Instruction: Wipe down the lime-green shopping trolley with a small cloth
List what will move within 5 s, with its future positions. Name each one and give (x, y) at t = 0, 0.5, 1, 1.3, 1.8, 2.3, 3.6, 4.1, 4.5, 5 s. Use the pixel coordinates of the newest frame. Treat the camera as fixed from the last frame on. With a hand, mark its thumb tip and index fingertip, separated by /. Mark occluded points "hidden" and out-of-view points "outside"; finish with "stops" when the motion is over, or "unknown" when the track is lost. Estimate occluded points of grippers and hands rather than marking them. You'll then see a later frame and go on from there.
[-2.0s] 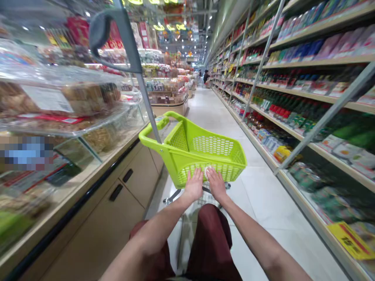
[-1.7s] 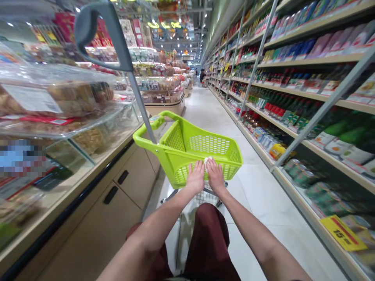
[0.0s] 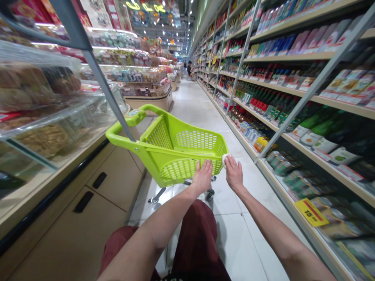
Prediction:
lime-green shopping trolley: (176, 148) (175, 149) (176, 149) (176, 149) (180, 152) (172, 151) (166, 154) (165, 155) (165, 154) (162, 159)
small white cloth: (226, 159) (218, 172) (207, 174) (203, 158) (221, 158) (209, 158) (198, 160) (178, 161) (189, 159) (178, 162)
left hand: (209, 178)/(213, 165) (205, 182)/(208, 168) (196, 181)/(200, 168) (195, 176)/(198, 163) (168, 162)/(171, 149) (160, 165)/(162, 152) (156, 172)/(160, 155) (158, 171)/(160, 155) (157, 175)/(161, 157) (158, 176)/(161, 159)
right hand: (228, 171)/(223, 162) (220, 179)/(215, 170) (209, 181)/(204, 173) (205, 168)/(201, 159) (221, 161)/(220, 153) (210, 163)/(210, 154) (201, 163)/(198, 155) (182, 163)/(177, 155) (195, 162)/(192, 154) (181, 166)/(176, 158)

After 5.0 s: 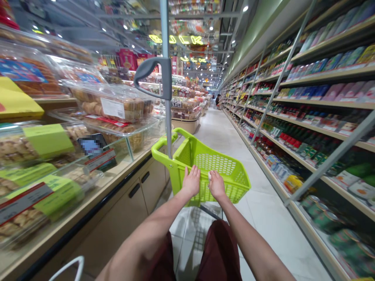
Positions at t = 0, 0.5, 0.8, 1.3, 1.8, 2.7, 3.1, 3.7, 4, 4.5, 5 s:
small white cloth: (211, 176) (207, 175) (222, 178) (207, 175) (206, 174) (209, 170) (192, 164) (193, 164) (196, 161) (195, 166) (194, 163)
left hand: (196, 183)/(200, 170) (189, 180)/(193, 167) (186, 177)/(189, 164) (186, 178)/(189, 165) (187, 177)/(189, 164) (211, 175)/(211, 174) (192, 167)/(196, 165) (191, 168)/(197, 164) (192, 163)/(197, 158) (195, 169)/(198, 165) (193, 165)/(196, 161)
right hand: (213, 180)/(210, 173) (210, 179)/(207, 171) (224, 180)/(222, 172) (210, 177)/(206, 171) (208, 177)/(206, 170) (219, 182)/(221, 170) (216, 184)/(216, 175) (210, 184)/(208, 173) stops

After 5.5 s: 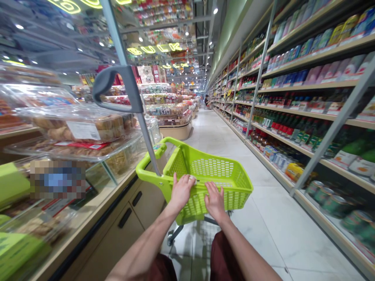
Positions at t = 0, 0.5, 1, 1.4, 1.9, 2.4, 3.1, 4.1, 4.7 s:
small white cloth: (192, 180) (191, 180) (181, 174) (191, 180) (190, 176) (189, 181) (182, 174) (182, 177) (179, 180)
left hand: (189, 184)/(195, 180) (191, 185)/(196, 181) (180, 177)/(181, 172) (188, 183)/(194, 178) (186, 179)/(190, 175) (192, 187)/(196, 182) (180, 178)/(183, 173) (183, 184)/(188, 179) (176, 182)/(182, 174)

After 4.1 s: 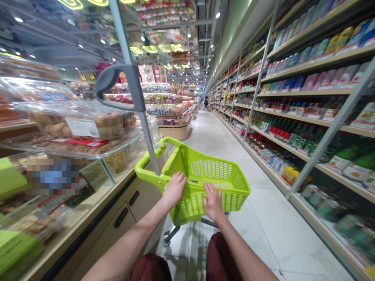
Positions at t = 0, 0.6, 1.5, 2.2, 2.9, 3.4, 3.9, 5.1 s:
lime-green shopping trolley: (195, 181) (194, 181) (193, 182) (193, 184) (192, 188) (191, 193) (191, 204) (191, 205)
small white cloth: (180, 177) (178, 180) (187, 183) (191, 186) (186, 183) (185, 188) (187, 196) hidden
left hand: (181, 184)/(187, 179) (175, 182)/(181, 174) (186, 183)/(189, 179) (189, 187)/(193, 181) (185, 187)/(188, 175) (184, 198)/(183, 180) (183, 213)/(183, 197) (178, 214)/(182, 195)
right hand: (207, 197)/(203, 185) (206, 198)/(202, 185) (205, 198)/(203, 186) (204, 201)/(201, 187) (188, 189)/(186, 178) (191, 190)/(188, 180) (186, 201)/(184, 188) unknown

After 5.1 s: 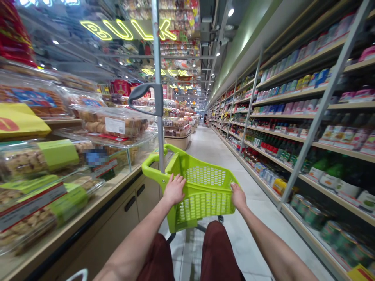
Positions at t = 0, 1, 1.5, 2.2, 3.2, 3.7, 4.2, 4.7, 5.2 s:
lime-green shopping trolley: (193, 187) (194, 187) (193, 188) (193, 188) (196, 185) (201, 183) (200, 183) (201, 186) (202, 187)
small white cloth: hidden (226, 186) (206, 185) (203, 183) (198, 179) (187, 174) (190, 151) (176, 165) (178, 150)
left hand: (183, 193)/(186, 180) (182, 194)/(186, 180) (182, 195)/(186, 180) (181, 194)/(185, 179) (168, 178)/(166, 170) (180, 186)/(181, 175) (178, 187)/(181, 176) (180, 187)/(182, 175) (177, 187)/(177, 172)

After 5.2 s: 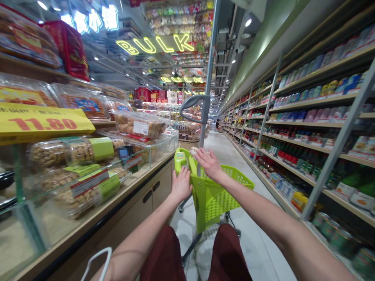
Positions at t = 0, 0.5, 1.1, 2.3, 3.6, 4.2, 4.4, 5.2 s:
lime-green shopping trolley: (214, 187) (214, 187) (213, 183) (212, 182) (213, 183) (210, 182) (209, 183) (206, 183)
small white cloth: (194, 151) (197, 149) (198, 194) (201, 193) (202, 187) (202, 189) (212, 182) (205, 172)
left hand: (191, 184)/(191, 171) (188, 183)/(186, 168) (188, 200)/(193, 186) (189, 195)/(195, 182) (186, 184)/(189, 171) (190, 186)/(191, 172) (193, 187)/(195, 175) (205, 183)/(198, 179)
right hand: (203, 162)/(194, 156) (206, 160)/(198, 154) (206, 204)/(198, 194) (208, 202)/(201, 192) (209, 195)/(204, 183) (209, 194)/(206, 182) (217, 184)/(217, 173) (212, 185)/(205, 174)

